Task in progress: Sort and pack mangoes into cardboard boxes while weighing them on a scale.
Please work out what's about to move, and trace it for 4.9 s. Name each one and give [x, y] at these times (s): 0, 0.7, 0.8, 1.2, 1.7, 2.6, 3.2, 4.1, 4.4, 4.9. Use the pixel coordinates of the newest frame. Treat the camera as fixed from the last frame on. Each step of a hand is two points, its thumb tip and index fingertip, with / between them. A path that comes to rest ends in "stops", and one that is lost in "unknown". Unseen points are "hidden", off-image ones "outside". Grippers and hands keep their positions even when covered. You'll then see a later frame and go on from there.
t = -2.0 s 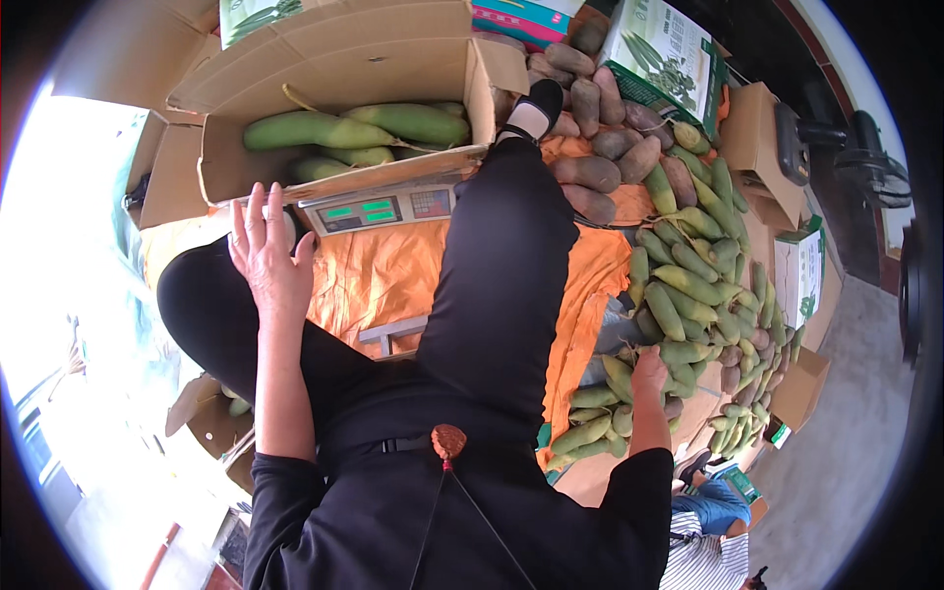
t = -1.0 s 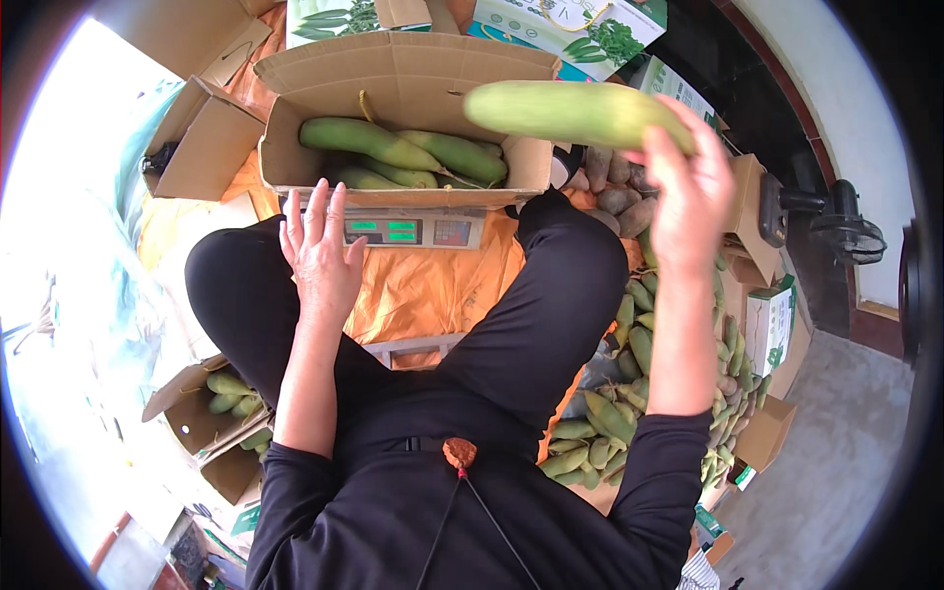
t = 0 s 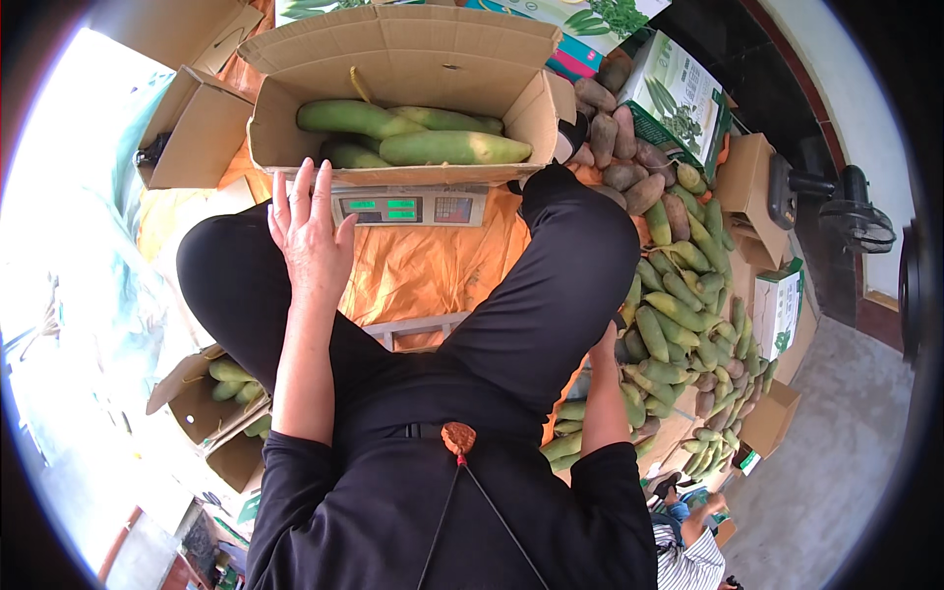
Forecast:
cardboard box with yellow rope handles: [401, 100] [401, 100] [401, 100] [401, 100] [395, 107] [144, 171] [184, 343] [135, 338] stops
cardboard box with yellow rope handles: [332, 7] [332, 7] [332, 7] [332, 7] [332, 7] [332, 7] [332, 7] [332, 7] [332, 7] outside
left hand: [341, 221]/[322, 167] [338, 221]/[315, 165] [323, 224]/[292, 163] [233, 147]/[210, 120] [278, 130]/[261, 141] [124, 227]/[131, 237] [167, 394]/[168, 397] [164, 217]/[159, 202] [272, 103]/[275, 81] [401, 27]/[422, 6]
right hand: [589, 314]/[585, 313] [583, 299]/[579, 290] [589, 281]/[584, 275] [615, 165]/[616, 167] [528, 120]/[548, 120] [284, 48]/[314, 40] [224, 291]/[236, 280] [392, 158]/[399, 162] [390, 183]/[396, 172] [406, 218]/[409, 195]

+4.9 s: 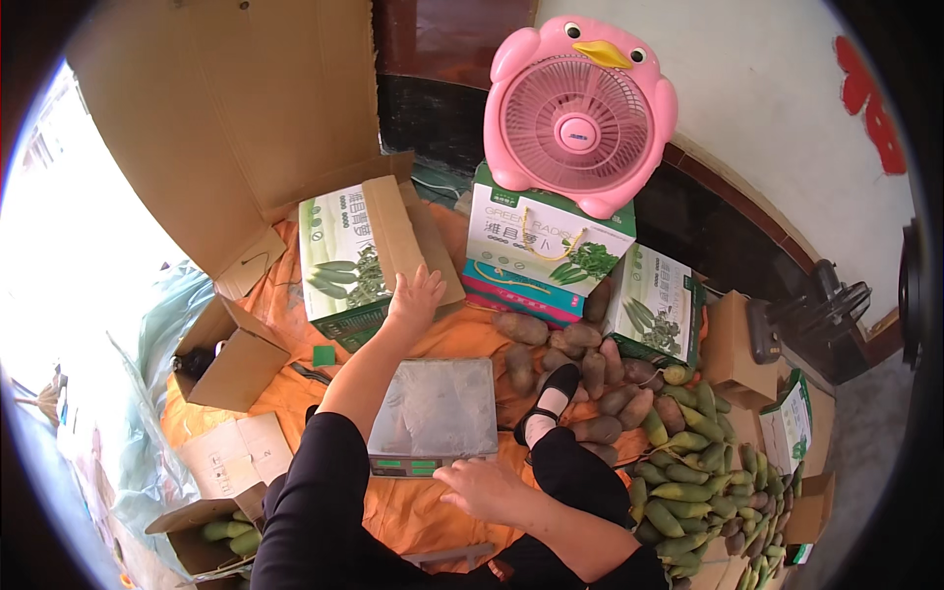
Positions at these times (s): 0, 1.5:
cardboard box with yellow rope handles: [361, 258] [398, 341]
left hand: [423, 305]/[440, 281] [495, 430]/[483, 421]
right hand: [445, 499]/[445, 479] [466, 462]/[472, 440]

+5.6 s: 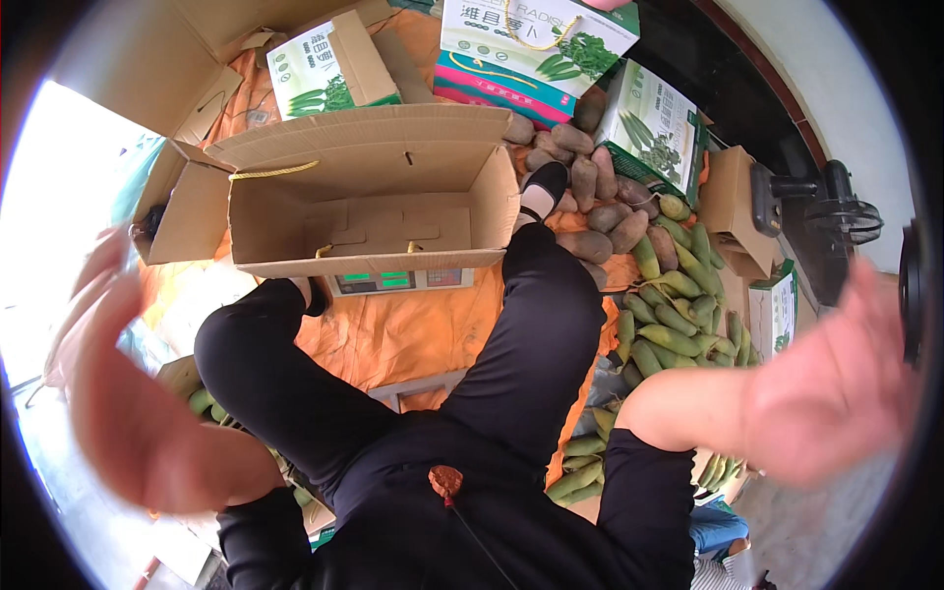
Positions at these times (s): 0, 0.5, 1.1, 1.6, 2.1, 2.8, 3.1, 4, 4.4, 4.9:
cardboard box with yellow rope handles: [372, 199] [381, 192] [380, 192] [406, 191] [399, 190] [390, 189] [382, 189] [401, 195] [393, 204] [388, 202]
green radish: hidden hidden hidden hidden hidden [648, 342] [656, 284] [497, 248] [412, 234] [412, 234]
left hand: [299, 335]/[217, 223] [356, 255]/[353, 248] [345, 264]/[344, 252] [354, 267]/[353, 235] [360, 278]/[355, 240] [349, 264]/[352, 248] [350, 262]/[354, 250] [362, 268]/[368, 258] [356, 263]/[361, 255] [352, 257]/[355, 245]
right hand: [844, 363]/[841, 272] [574, 320]/[574, 318] [585, 283]/[588, 282] [596, 351]/[599, 349] [639, 370]/[649, 349] [636, 350]/[653, 336] [668, 294]/[688, 280] [392, 235]/[393, 207] [538, 208]/[533, 178] [565, 411]/[571, 406]

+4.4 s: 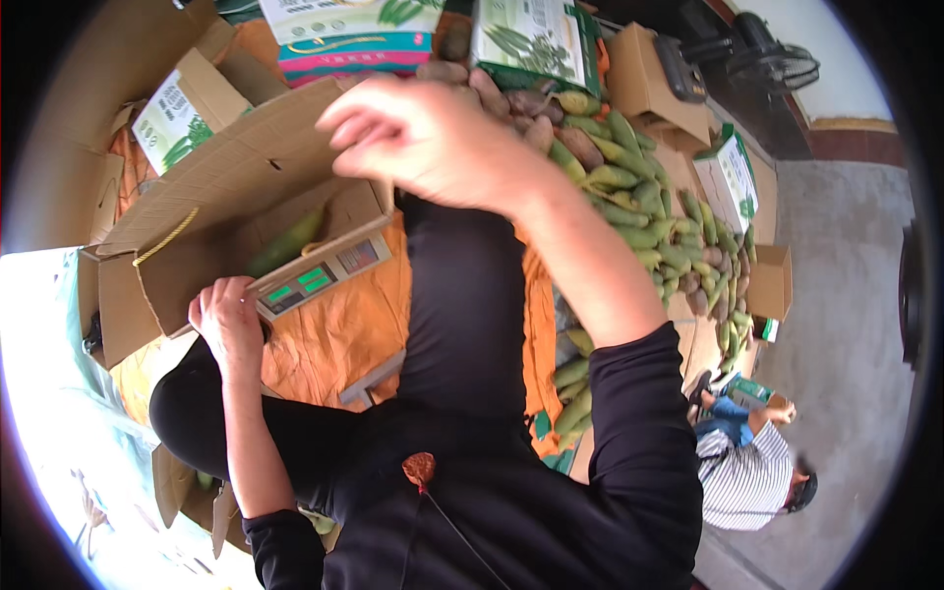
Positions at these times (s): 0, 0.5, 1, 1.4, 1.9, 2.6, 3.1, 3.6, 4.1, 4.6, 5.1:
cardboard box with yellow rope handles: [254, 221] [247, 221] [242, 218] [247, 212] [252, 203] [234, 247] [232, 227] [252, 204] [256, 210] stops
green radish: hidden [608, 345] [608, 345] [592, 344] [576, 301] [220, 141] [301, 238] stops
purple-brown radish: [502, 201] [502, 201] [502, 201] [502, 201] [502, 201] [502, 201] [502, 201] [502, 201] [502, 201] [494, 209] [478, 234]
right hand: [353, 165]/[341, 135] [536, 343]/[541, 334] [602, 354]/[606, 339] [597, 346]/[598, 335] [569, 325]/[585, 306] [278, 207]/[291, 126] [312, 182]/[314, 145] [526, 237]/[534, 229] [508, 234]/[519, 221] [503, 230]/[517, 204] [488, 262]/[504, 232]

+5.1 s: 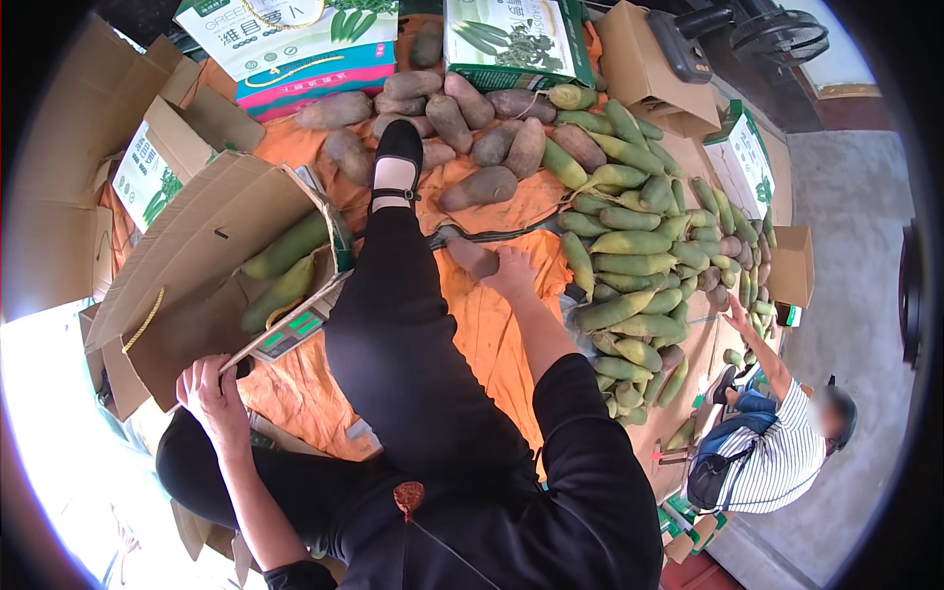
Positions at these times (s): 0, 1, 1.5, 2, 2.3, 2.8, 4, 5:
cardboard box with yellow rope handles: [218, 280] [218, 270] [210, 265] [212, 273] [214, 280] [217, 273] [211, 274] [202, 300]
purple-brown radish: [472, 255] [384, 181] [230, 322] [231, 302] stops
tapered green radish: [577, 263] [577, 263] [577, 263] [577, 263] [577, 263] [577, 263] [575, 259] [220, 239]
right hand: [486, 283]/[501, 249] [391, 267]/[395, 169] [196, 347]/[192, 294] [486, 190]/[484, 176] [502, 279]/[506, 269] [567, 326]/[574, 320] [585, 294]/[589, 297] [196, 223]/[211, 194]

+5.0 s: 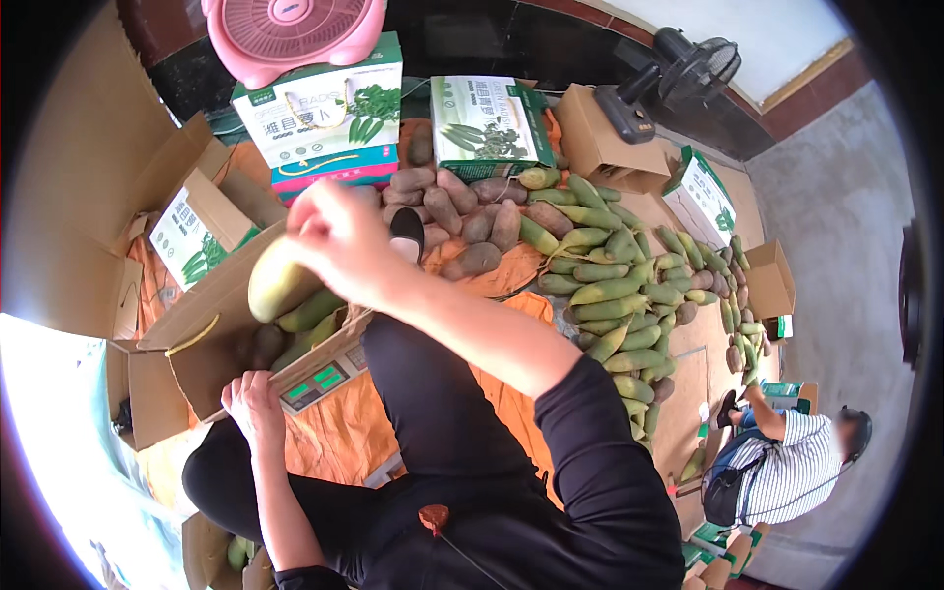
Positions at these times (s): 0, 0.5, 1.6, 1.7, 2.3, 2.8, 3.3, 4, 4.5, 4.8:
cardboard box with yellow rope handles: [251, 332] [260, 317] [271, 331] [278, 329] [272, 333] [273, 338] [271, 339] [263, 340] [272, 336] [275, 346]
tapered green radish: [280, 277] [285, 326] stops
green radish: hidden hidden [563, 203] [577, 238] [587, 406] stops
pair of green radishes: [561, 236] [561, 236] [561, 236] [561, 236] [561, 236] [559, 239] [566, 249] [567, 339] [578, 466] [578, 466]
left hand: [271, 387]/[270, 379] [271, 390]/[271, 385] [263, 404]/[262, 399] [264, 401]/[261, 397] [260, 409]/[258, 398] [260, 411]/[256, 404] [260, 407]/[257, 401] [258, 413]/[259, 399] [262, 403]/[259, 399] [256, 414]/[254, 408]
right hand: [302, 238]/[314, 223] [489, 213]/[487, 215] [607, 224]/[606, 239] [623, 265]/[625, 285] [603, 338]/[607, 342] [549, 260]/[572, 261] [569, 281]/[579, 281] [602, 383]/[608, 388] [599, 319]/[601, 320] [564, 216]/[563, 206]

